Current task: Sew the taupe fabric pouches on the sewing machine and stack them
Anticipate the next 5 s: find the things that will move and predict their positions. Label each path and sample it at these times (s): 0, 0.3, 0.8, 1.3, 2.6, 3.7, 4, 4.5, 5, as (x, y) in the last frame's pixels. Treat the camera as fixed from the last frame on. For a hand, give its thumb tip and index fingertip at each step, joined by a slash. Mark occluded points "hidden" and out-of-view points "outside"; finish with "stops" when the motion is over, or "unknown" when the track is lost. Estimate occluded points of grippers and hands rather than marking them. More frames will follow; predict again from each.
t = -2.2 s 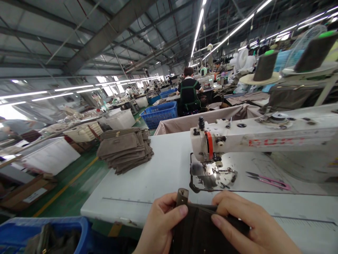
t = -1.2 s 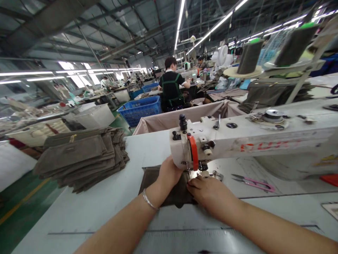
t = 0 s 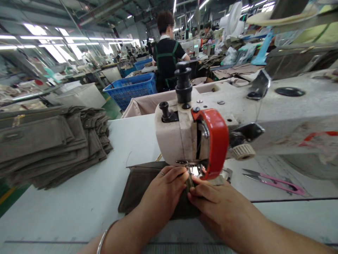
taupe fabric pouch: (148, 187) (145, 186) (148, 187) (149, 187) (153, 174) (154, 173) (153, 172) (153, 163) (151, 154)
left hand: (184, 184)/(192, 181) (184, 182)/(192, 177) (191, 223)/(192, 185) (175, 195)/(189, 187) (190, 200)/(196, 197) (191, 197)/(198, 198) (191, 198)/(198, 199) (188, 188)/(192, 187) (184, 170)/(187, 170)
right hand: (196, 206)/(188, 202) (199, 205)/(189, 201) (232, 208)/(204, 204) (211, 212)/(200, 213) (212, 212)/(204, 215) (213, 207)/(200, 206) (211, 205)/(193, 201) (211, 200)/(192, 186) (207, 194)/(192, 182)

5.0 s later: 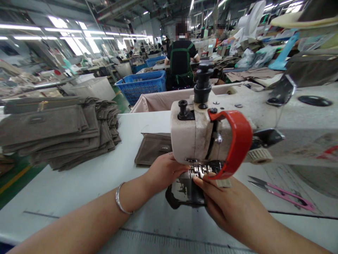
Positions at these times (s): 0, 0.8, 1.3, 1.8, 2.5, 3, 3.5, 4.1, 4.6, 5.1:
taupe fabric pouch: (157, 149) (147, 166) (180, 223) (169, 217) (173, 224) (173, 218) (174, 221) (173, 211) (172, 198) (172, 177)
left hand: (188, 169)/(191, 169) (189, 177)/(192, 177) (158, 204)/(147, 196) (150, 207)/(153, 186) outside outside outside outside outside/(201, 249) (194, 229)/(202, 228)
right hand: (209, 195)/(195, 182) (211, 196)/(196, 185) (205, 203)/(199, 201) (199, 239)/(204, 229) outside outside outside unknown

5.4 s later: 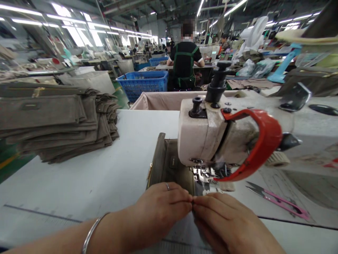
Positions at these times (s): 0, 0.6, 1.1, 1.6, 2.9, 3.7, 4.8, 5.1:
taupe fabric pouch: (170, 167) (168, 148) (167, 145) (154, 161) (161, 187) (159, 199) (156, 183) (156, 169)
left hand: (186, 214)/(195, 211) (188, 185)/(192, 181) (185, 174)/(190, 173) (185, 202)/(187, 181) (179, 222)/(192, 211) (190, 231)/(199, 218) (189, 221)/(199, 207) (191, 200)/(196, 190)
right hand: (203, 216)/(190, 210) (203, 190)/(191, 179) (203, 189)/(194, 182) (204, 192)/(195, 186) (203, 211)/(192, 207) (209, 215)/(195, 215) (210, 210)/(191, 201) (210, 200)/(194, 189)

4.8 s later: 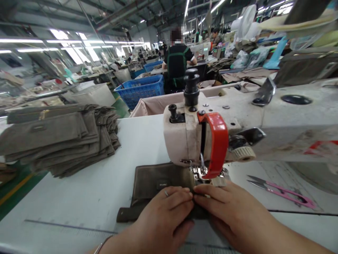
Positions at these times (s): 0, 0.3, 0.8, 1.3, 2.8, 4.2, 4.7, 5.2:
taupe fabric pouch: (157, 186) (156, 173) (158, 159) (157, 168) (158, 159) (157, 159) (163, 157) (157, 190)
left hand: (192, 221)/(200, 206) (192, 200)/(197, 190) (184, 184)/(190, 180) (191, 188)/(196, 186) (189, 174)/(193, 177) (188, 177)/(193, 176) (190, 200)/(187, 173) (182, 250)/(172, 204)
right hand: (212, 208)/(192, 200) (212, 198)/(195, 188) (214, 185)/(207, 181) (206, 190)/(196, 189) (204, 181)/(197, 180) (201, 181)/(196, 181) unknown

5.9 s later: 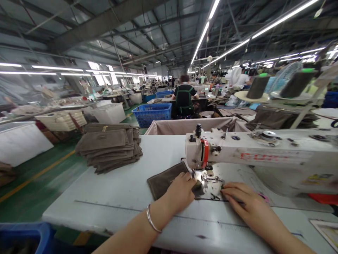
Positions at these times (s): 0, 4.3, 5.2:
taupe fabric pouch: (103, 138) (207, 246) (171, 239)
left hand: (191, 193)/(198, 187) (182, 221)/(180, 211) (181, 206)/(180, 207)
right hand: (230, 198)/(223, 195) (219, 233)/(223, 241) (203, 238)/(195, 240)

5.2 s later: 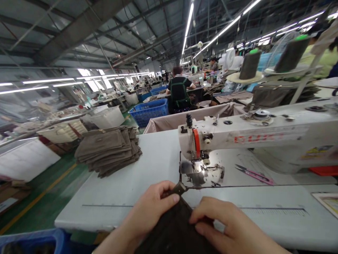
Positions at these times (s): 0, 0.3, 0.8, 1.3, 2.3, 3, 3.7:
taupe fabric pouch: (172, 229) (166, 183) (166, 177) (168, 174) (169, 174) (171, 174) (172, 165)
left hand: (181, 197)/(180, 199) (182, 166)/(180, 165) (191, 176)/(196, 170) (191, 175)/(197, 170) (196, 190)/(197, 172) (199, 189)/(203, 182) (195, 181)/(200, 181)
right hand: (204, 224)/(196, 227) (187, 186)/(184, 190) (201, 186)/(195, 185) (202, 185)/(198, 190) (220, 187)/(205, 186) (205, 195)/(199, 196) (206, 191)/(200, 192)

